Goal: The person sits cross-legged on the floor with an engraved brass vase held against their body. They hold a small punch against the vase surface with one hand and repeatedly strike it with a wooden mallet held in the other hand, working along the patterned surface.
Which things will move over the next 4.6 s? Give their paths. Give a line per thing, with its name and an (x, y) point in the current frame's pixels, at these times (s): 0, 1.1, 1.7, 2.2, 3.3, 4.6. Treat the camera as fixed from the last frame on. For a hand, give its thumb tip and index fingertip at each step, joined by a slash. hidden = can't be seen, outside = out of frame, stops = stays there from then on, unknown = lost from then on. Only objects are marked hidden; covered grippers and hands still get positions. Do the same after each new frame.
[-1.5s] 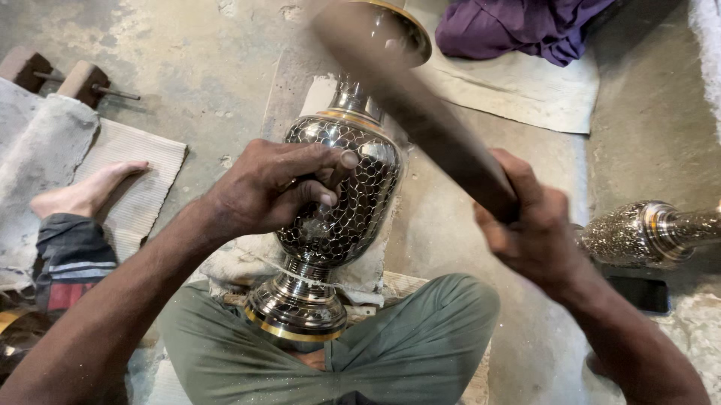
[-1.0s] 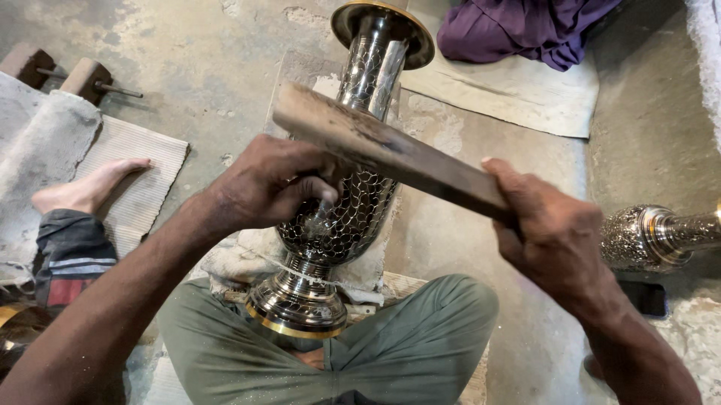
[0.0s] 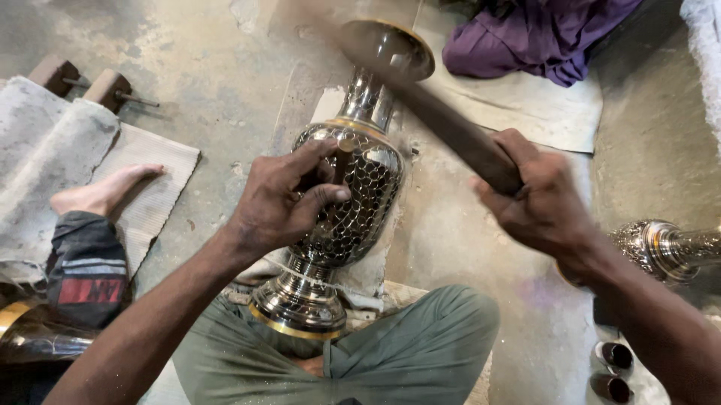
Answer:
long wooden mallet stick: (428, 109) (440, 119) (404, 145) (417, 139) (457, 100) (423, 147)
small metal punch: (339, 165) (346, 168) (347, 170) (343, 161) (352, 150) (347, 160)
left hand: (343, 190)/(348, 142) (345, 193)/(351, 145) (347, 193)/(355, 158) (346, 177)/(351, 140) (350, 175)/(356, 128) (346, 183)/(351, 156)
right hand: (480, 184)/(486, 149) (474, 187)/(491, 168) (492, 184)/(492, 169) (506, 191)/(504, 162) (483, 175)/(494, 131) (511, 205)/(503, 161)

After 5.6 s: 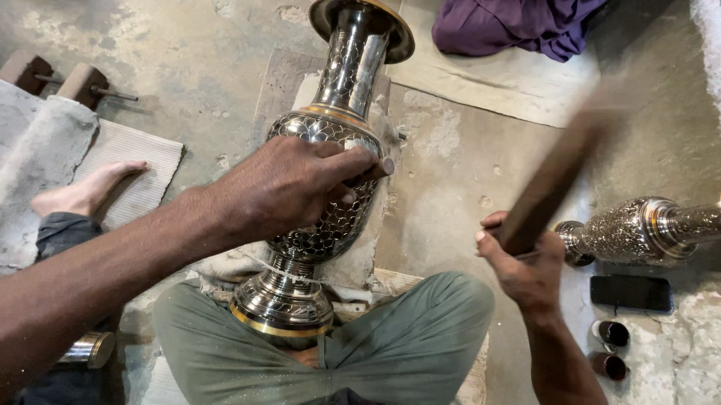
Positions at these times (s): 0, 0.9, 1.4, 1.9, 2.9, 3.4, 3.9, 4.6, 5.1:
long wooden mallet stick: (552, 182) (512, 240) (497, 241) (469, 224) (514, 205) (499, 261) (538, 237) (465, 238) (475, 251)
small metal punch: (366, 174) (377, 192) (382, 194) (384, 196) (351, 169) (368, 208) (372, 210) (374, 217) (373, 223)
left hand: (350, 193)/(377, 169) (347, 205)/(388, 180) (354, 197)/(392, 184) (348, 185)/(386, 184) (355, 198)/(367, 175) (348, 214)/(376, 199) (335, 209)/(371, 198) (341, 212)/(383, 204) (338, 219)/(377, 208)
right hand: (488, 232)/(492, 219) (473, 246)/(479, 242) (480, 246)/(486, 244) (479, 255)/(485, 241) (452, 273)/(458, 263) (461, 269)/(470, 264) (472, 252)/(481, 250) (463, 261)/(470, 245) (460, 256)/(470, 255)

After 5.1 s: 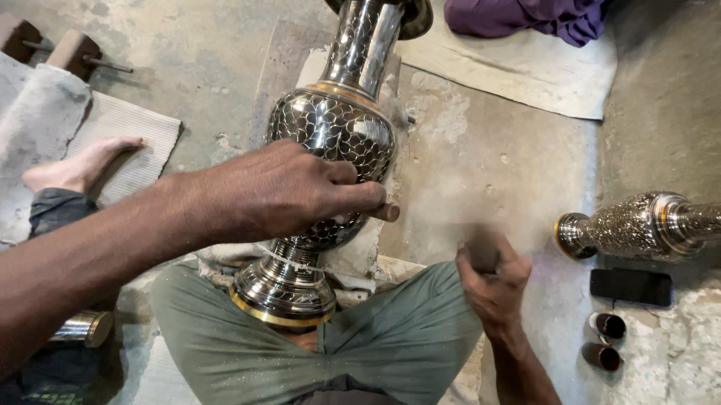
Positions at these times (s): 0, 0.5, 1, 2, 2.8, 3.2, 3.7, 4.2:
long wooden mallet stick: (479, 242) (486, 233) (471, 224) (542, 180) (513, 192) (479, 216) (450, 203) (516, 172)
small metal punch: (377, 210) (378, 211) (368, 177) (371, 179) (376, 185) (376, 187) (367, 174) (329, 140)
left hand: (342, 205)/(382, 195) (347, 197)/(383, 195) (349, 196)/(368, 173) (341, 186)/(374, 164) (347, 199)/(378, 172) (346, 199)/(378, 176) (354, 180)/(371, 166) (338, 165)/(334, 149)
right hand: (463, 246)/(474, 245) (465, 254)/(476, 255) (474, 255)/(483, 247) (482, 225)/(489, 223) (472, 232)/(477, 233) (472, 240)/(482, 229) (478, 240)/(485, 226) (492, 224)/(508, 221)

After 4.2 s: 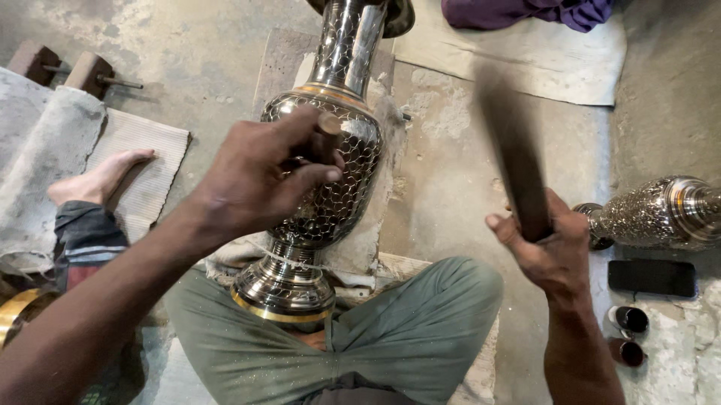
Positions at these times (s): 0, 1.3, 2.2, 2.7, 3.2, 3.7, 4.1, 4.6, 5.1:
long wooden mallet stick: (518, 163) (403, 111) (392, 126) (533, 76) (474, 61) (479, 79) (457, 89) (379, 122) (427, 87)
small metal punch: (323, 141) (346, 148) (345, 154) (347, 134) (338, 133) (349, 143) (351, 147) (350, 153) (357, 152)
left hand: (333, 165)/(328, 149) (344, 175)/(349, 144) (345, 177)/(351, 146) (344, 166)/(351, 117) (333, 165)/(337, 131) (345, 175)/(352, 137) (342, 175)/(355, 138) (352, 170)/(356, 154) (344, 168)/(367, 142)
right hand: (497, 217)/(514, 214) (479, 181)/(490, 159) (482, 171)/(483, 156) (482, 147)/(492, 136) (490, 138)/(511, 119) (463, 159)/(480, 145) (467, 161)/(483, 158) (470, 160)/(472, 151) (464, 169)/(473, 139)

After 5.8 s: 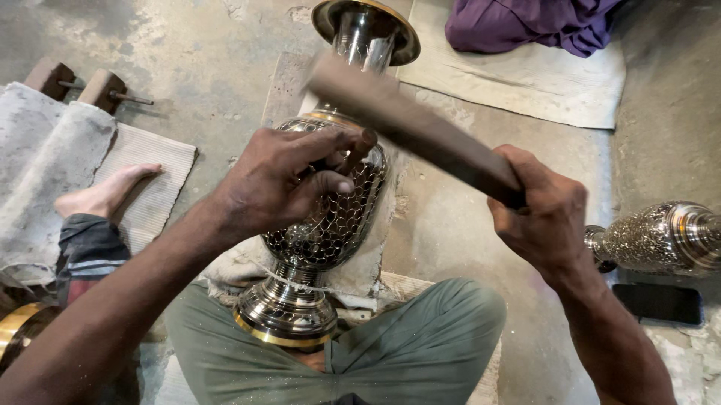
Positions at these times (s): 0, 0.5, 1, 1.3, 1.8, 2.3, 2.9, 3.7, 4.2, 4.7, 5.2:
long wooden mallet stick: (426, 135) (438, 145) (516, 142) (536, 120) (522, 167) (483, 147) (487, 153) (471, 160) (498, 184) (578, 157) (581, 154)
small metal punch: (355, 155) (351, 149) (355, 150) (358, 149) (358, 152) (362, 155) (367, 153) (364, 152) (362, 158) (371, 162) (376, 163)
left hand: (351, 180)/(364, 145) (351, 172)/(361, 145) (351, 181)/(369, 136) (351, 177)/(371, 136) (351, 183)/(370, 137) (355, 183)/(376, 141) (353, 178)/(376, 141) (364, 173)/(377, 142) (350, 183)/(375, 149) (357, 185)/(381, 156) (341, 169)/(386, 152)
right hand: (493, 189)/(496, 163) (489, 199)/(496, 170) (498, 187)/(518, 194) (505, 189)/(517, 183) (507, 190)/(521, 192) (517, 184)/(527, 167) (513, 191)/(517, 176) (519, 197)/(523, 182) (490, 227)/(502, 223) (511, 202)/(519, 191) (504, 202)/(510, 193)

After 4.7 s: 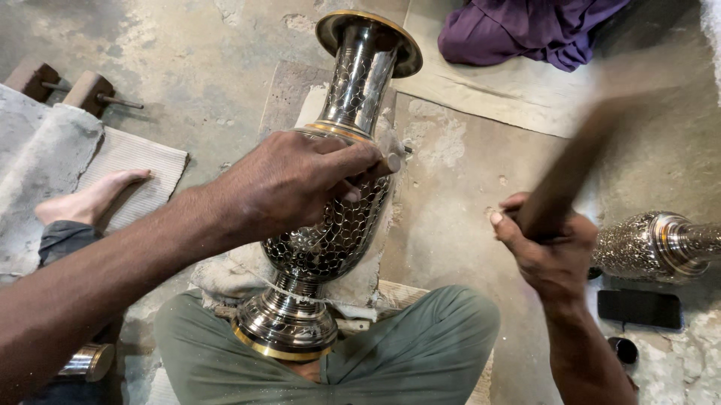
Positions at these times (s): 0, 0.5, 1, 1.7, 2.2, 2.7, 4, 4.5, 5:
long wooden mallet stick: (569, 169) (572, 166) (510, 198) (515, 199) (483, 164) (464, 132) (452, 163) (467, 155) (458, 159)
small metal punch: (372, 172) (376, 172) (379, 173) (214, 163) (323, 187) (330, 184) (333, 187) (337, 180) (334, 176)
left hand: (356, 195)/(381, 166) (340, 178)/(385, 162) (329, 190)/(388, 167) (268, 178)/(249, 161) (340, 202)/(335, 171) (339, 202)/(325, 153) (332, 200)/(334, 161) (331, 197)/(338, 159) (342, 195)/(336, 151)
right hand: (505, 211)/(512, 201) (498, 212)/(504, 203) (498, 216)/(509, 219) (469, 261)/(477, 244) (476, 229)/(493, 230) (522, 173)/(538, 165) (530, 190)/(545, 181) (527, 195)/(543, 182) (536, 193)/(542, 164)

